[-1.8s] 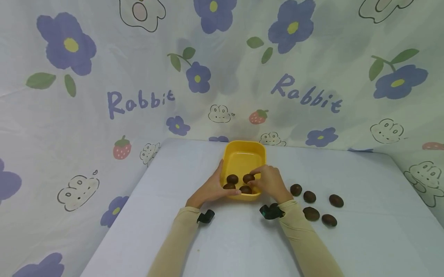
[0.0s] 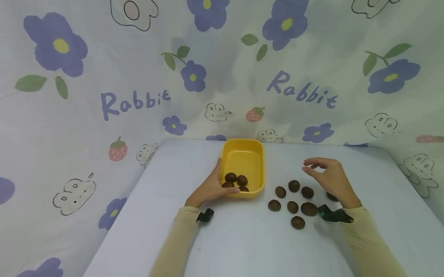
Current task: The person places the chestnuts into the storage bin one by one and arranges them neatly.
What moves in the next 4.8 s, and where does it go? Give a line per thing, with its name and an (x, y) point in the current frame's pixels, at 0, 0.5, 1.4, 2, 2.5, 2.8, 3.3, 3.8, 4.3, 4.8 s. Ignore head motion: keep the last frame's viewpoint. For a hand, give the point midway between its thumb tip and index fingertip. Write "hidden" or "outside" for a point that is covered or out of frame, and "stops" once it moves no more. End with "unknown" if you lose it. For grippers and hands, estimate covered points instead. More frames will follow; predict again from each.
brown chestnut: (332, 196) (332, 196) (333, 194) (320, 178) (285, 162) (272, 158) (254, 155) (240, 155) (234, 157) (232, 164)
right hand: (298, 166) (332, 184) (328, 197) (314, 180) (281, 163) (267, 159) (247, 157) (234, 156) (227, 159) (226, 165)

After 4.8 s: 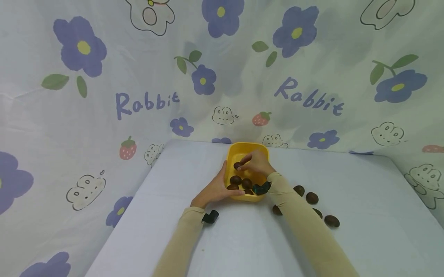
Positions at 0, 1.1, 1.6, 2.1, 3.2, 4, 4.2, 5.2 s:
right hand: (232, 167) (229, 173) (234, 163) (275, 158) (295, 181) (293, 192) (293, 192) (290, 187)

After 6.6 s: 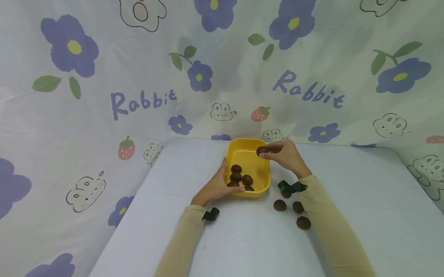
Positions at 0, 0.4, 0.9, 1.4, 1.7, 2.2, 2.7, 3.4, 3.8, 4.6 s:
brown chestnut: (262, 152) (252, 149) (243, 152) (241, 156) (240, 160) (240, 161) (238, 159) (234, 161) stops
right hand: (256, 151) (245, 149) (236, 152) (233, 157) (232, 161) (232, 163) (230, 162) (232, 154) (244, 142) (279, 168)

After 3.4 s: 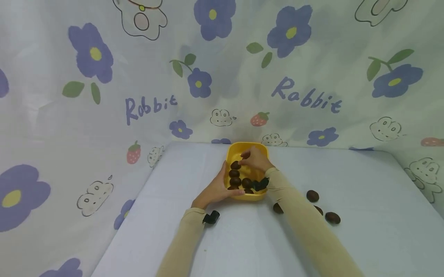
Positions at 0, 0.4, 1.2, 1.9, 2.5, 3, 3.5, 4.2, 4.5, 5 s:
brown chestnut: (285, 198) (285, 198) (285, 198) (285, 198) (285, 198) (283, 199) (283, 199) (282, 191) (279, 185) (275, 176)
right hand: (233, 160) (245, 148) (280, 175) (282, 186) (278, 196) (276, 202) (276, 202) (275, 193) (273, 187) (268, 178)

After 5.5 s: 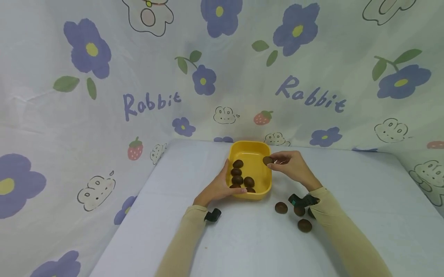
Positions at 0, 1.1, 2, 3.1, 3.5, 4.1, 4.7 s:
brown chestnut: (268, 161) (247, 164) (248, 173) stops
right hand: (262, 162) (241, 166) (240, 174) (256, 156) (291, 161) (310, 176) (311, 184)

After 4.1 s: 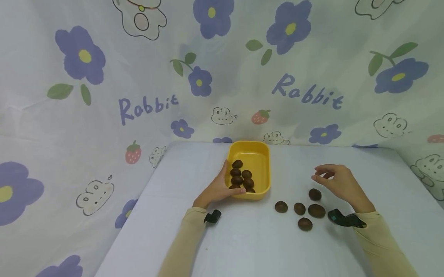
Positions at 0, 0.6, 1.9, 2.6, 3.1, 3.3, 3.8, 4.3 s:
brown chestnut: (315, 195) (315, 195) (315, 194) (308, 184) (293, 167) (293, 167) (293, 164) (287, 159)
right hand: (308, 174) (309, 182) (308, 198) (309, 189) (299, 180) (293, 172) (285, 165) (281, 159)

